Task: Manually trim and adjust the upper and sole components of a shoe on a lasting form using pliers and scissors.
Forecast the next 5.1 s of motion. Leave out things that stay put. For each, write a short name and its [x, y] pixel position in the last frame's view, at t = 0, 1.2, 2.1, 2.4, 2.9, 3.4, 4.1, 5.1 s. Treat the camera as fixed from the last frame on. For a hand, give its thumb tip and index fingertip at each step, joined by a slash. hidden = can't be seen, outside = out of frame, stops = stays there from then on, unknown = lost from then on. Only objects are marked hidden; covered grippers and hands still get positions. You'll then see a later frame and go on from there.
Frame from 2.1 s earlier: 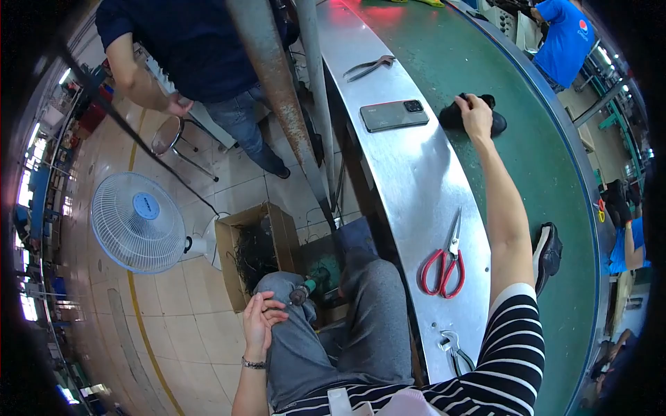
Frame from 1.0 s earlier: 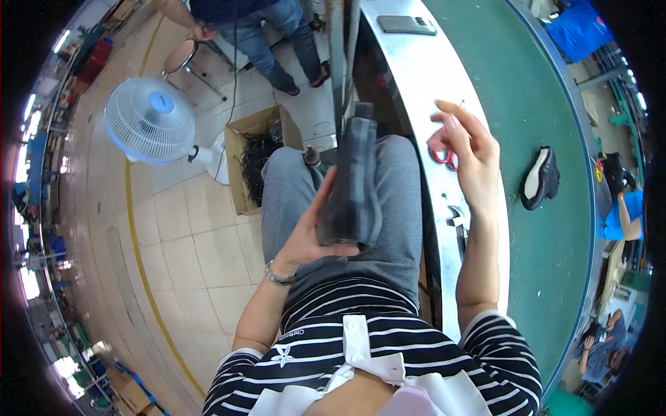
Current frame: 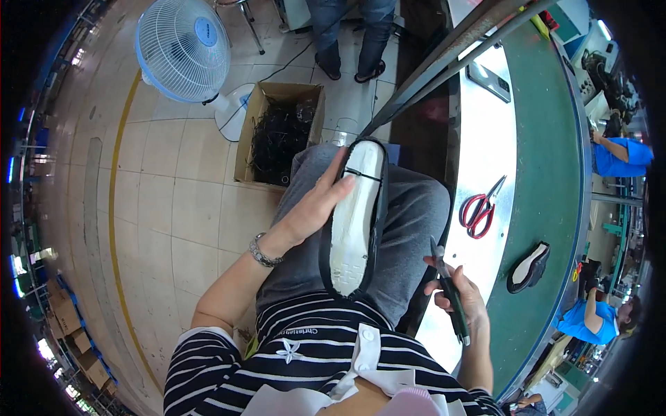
green-handled lasting pliers: [447, 286] [401, 194] [394, 155] [383, 164] [487, 166] [478, 168] stops
red-handled scissors: [481, 209] [481, 209] [481, 209] [481, 209] [481, 209] [478, 226] [376, 258] [488, 255]
left hand: [349, 177]/[344, 151] [351, 161]/[358, 138] [349, 160]/[361, 148] [352, 157]/[350, 133] [345, 162]/[372, 147] [353, 152]/[369, 137] [351, 173]/[349, 169] [259, 92]/[256, 82]
right hand: [468, 261]/[435, 257] [403, 217]/[409, 174] [412, 195]/[400, 139] [398, 199]/[391, 146] [474, 165]/[493, 163] [466, 236]/[474, 235] [401, 260]/[375, 287] [483, 250]/[496, 248]

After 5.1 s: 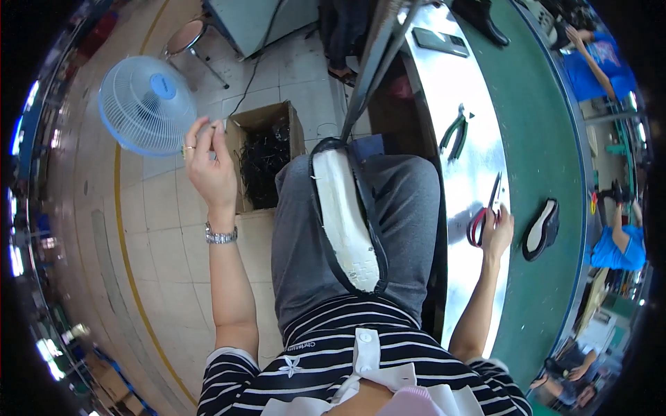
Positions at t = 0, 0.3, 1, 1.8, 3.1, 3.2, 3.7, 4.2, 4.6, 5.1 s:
black ankle boot on a last: [348, 216] [348, 216] [389, 147] [395, 170] [389, 161] [389, 160] [382, 163] [390, 159] stops
green-handled lasting pliers: [456, 131] [459, 127] [489, 165] [451, 181] [467, 154] [456, 156] [455, 150] [441, 153] [430, 152] [423, 142]
left hand: [220, 128]/[216, 120] [289, 159]/[263, 124] [411, 116]/[407, 110] [411, 194]/[414, 143] [409, 187]/[413, 149] [409, 187]/[417, 147] [407, 189]/[410, 148] [407, 184]/[411, 150] [384, 177]/[387, 139] [380, 179]/[390, 154]
right hand: [490, 211]/[502, 206] [450, 121]/[473, 121] [480, 166]/[472, 147] [444, 200]/[448, 163] [453, 172]/[462, 138] [450, 173]/[456, 138] [444, 171]/[455, 128] [446, 177]/[446, 132] [437, 179]/[436, 134] [425, 179]/[427, 125]

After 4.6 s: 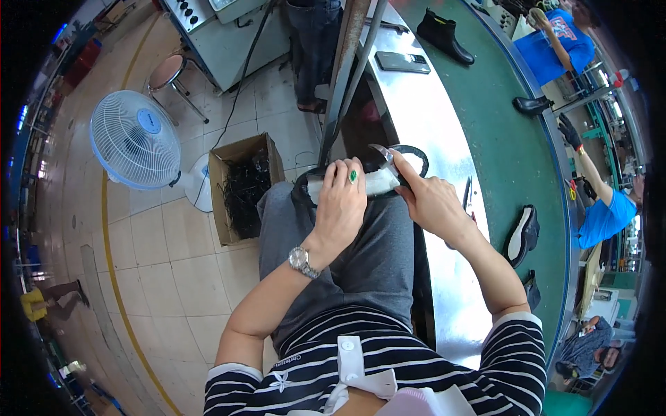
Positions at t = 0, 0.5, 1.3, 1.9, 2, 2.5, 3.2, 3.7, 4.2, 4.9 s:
black ankle boot on a last: [362, 179] [360, 178] [354, 179] [359, 179] [351, 189] [298, 233] [318, 233] stops
green-handled lasting pliers: [393, 166] [385, 158] [360, 170] [354, 178] [374, 157] [365, 237] [321, 253] [332, 258] [301, 188] [307, 202]
left hand: [356, 196]/[355, 160] [353, 198]/[359, 173] [336, 204]/[333, 168] [335, 207]/[309, 144] [331, 211]/[310, 145] [282, 229]/[279, 227] [306, 259]/[295, 259] [301, 221]/[313, 201] [312, 223]/[318, 198] [310, 224]/[310, 198]
right hand: [405, 191]/[399, 150] [392, 192]/[388, 143] [374, 193]/[367, 147] [364, 198]/[355, 158] [381, 179]/[376, 139] [365, 254]/[360, 217] [351, 269]/[313, 237] [358, 275]/[318, 244] [327, 200]/[287, 171] [337, 215]/[300, 185]

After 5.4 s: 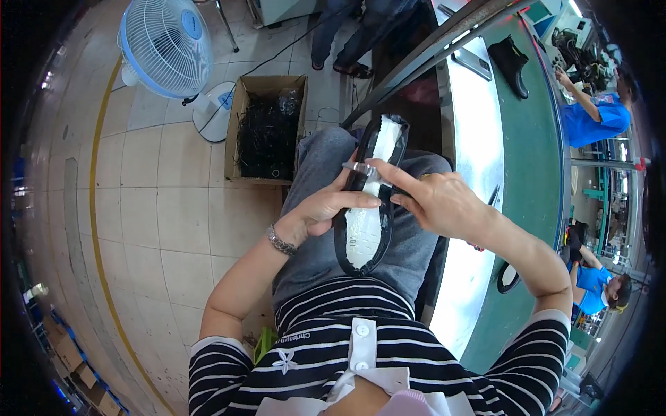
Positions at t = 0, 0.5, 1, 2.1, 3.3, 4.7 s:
black ankle boot on a last: [371, 196] [371, 194] [374, 190] [372, 188] [365, 185] [349, 216]
green-handled lasting pliers: [377, 177] [385, 219] [389, 215] [382, 188] [342, 252] [469, 199]
left hand: [376, 200]/[356, 159] [338, 188]/[356, 174] [355, 192]/[358, 167] [348, 203]/[357, 179] [356, 251]/[337, 183] [377, 269]/[377, 185]
right hand: [401, 201]/[377, 156] [434, 233]/[385, 206] [422, 210]/[371, 209] [404, 213]/[379, 170] [379, 261]/[341, 232] [462, 221]/[478, 205]

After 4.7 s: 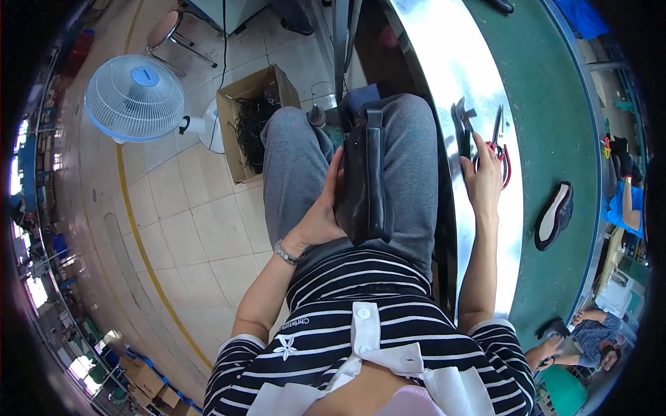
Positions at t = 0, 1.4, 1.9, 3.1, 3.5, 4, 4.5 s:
black ankle boot on a last: [364, 182] [557, 190] stops
black ankle boot on a last: [499, 5] [499, 5] outside [539, 97] [356, 142] [306, 130] [274, 135]
left hand: [364, 236]/[335, 148] [327, 182]/[344, 160] [334, 165]/[351, 161] [416, 195]/[424, 97] [364, 220]/[336, 110] [347, 200]/[294, 113] [371, 171]/[309, 93]
right hand: [466, 158]/[479, 135] [536, 103]/[540, 96] outside [572, 49]/[581, 84] [376, 54]/[368, 57] [393, 128]/[380, 108] [360, 99]/[367, 76]

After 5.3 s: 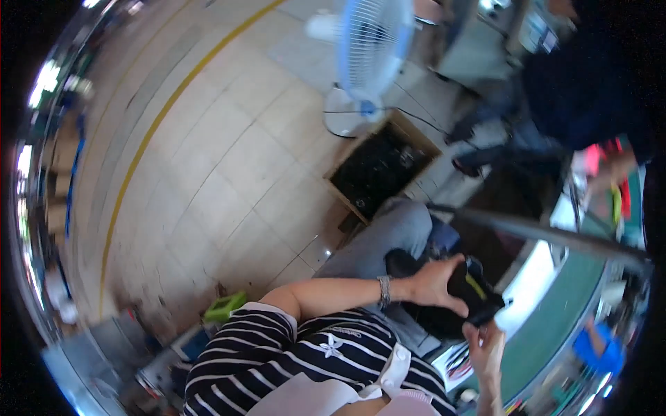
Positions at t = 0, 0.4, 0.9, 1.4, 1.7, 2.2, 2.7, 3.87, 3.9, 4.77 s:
black ankle boot on a last: [453, 296] [460, 313] [448, 344] [444, 349] [455, 312] [428, 303] [448, 313] [456, 313] stops
green-handled lasting pliers: [472, 342] [472, 342] [472, 342] [472, 342] [472, 342] [474, 331] [466, 316] [480, 305] [488, 305] [477, 285]
left hand: [461, 314]/[462, 265] [454, 290]/[466, 278] [427, 304]/[434, 303] [423, 314]/[427, 309] [445, 277]/[455, 291] [423, 272]/[425, 288] [452, 250]/[456, 245] [469, 272]/[471, 262] stops
right hand: [467, 328]/[473, 319] [421, 365]/[472, 317] [427, 361]/[450, 335] [425, 354]/[431, 338] [469, 327]/[488, 306] [471, 337]/[478, 333] [461, 329]/[470, 302] [471, 329]/[493, 298] [475, 330]/[500, 297] [465, 309]/[492, 283]

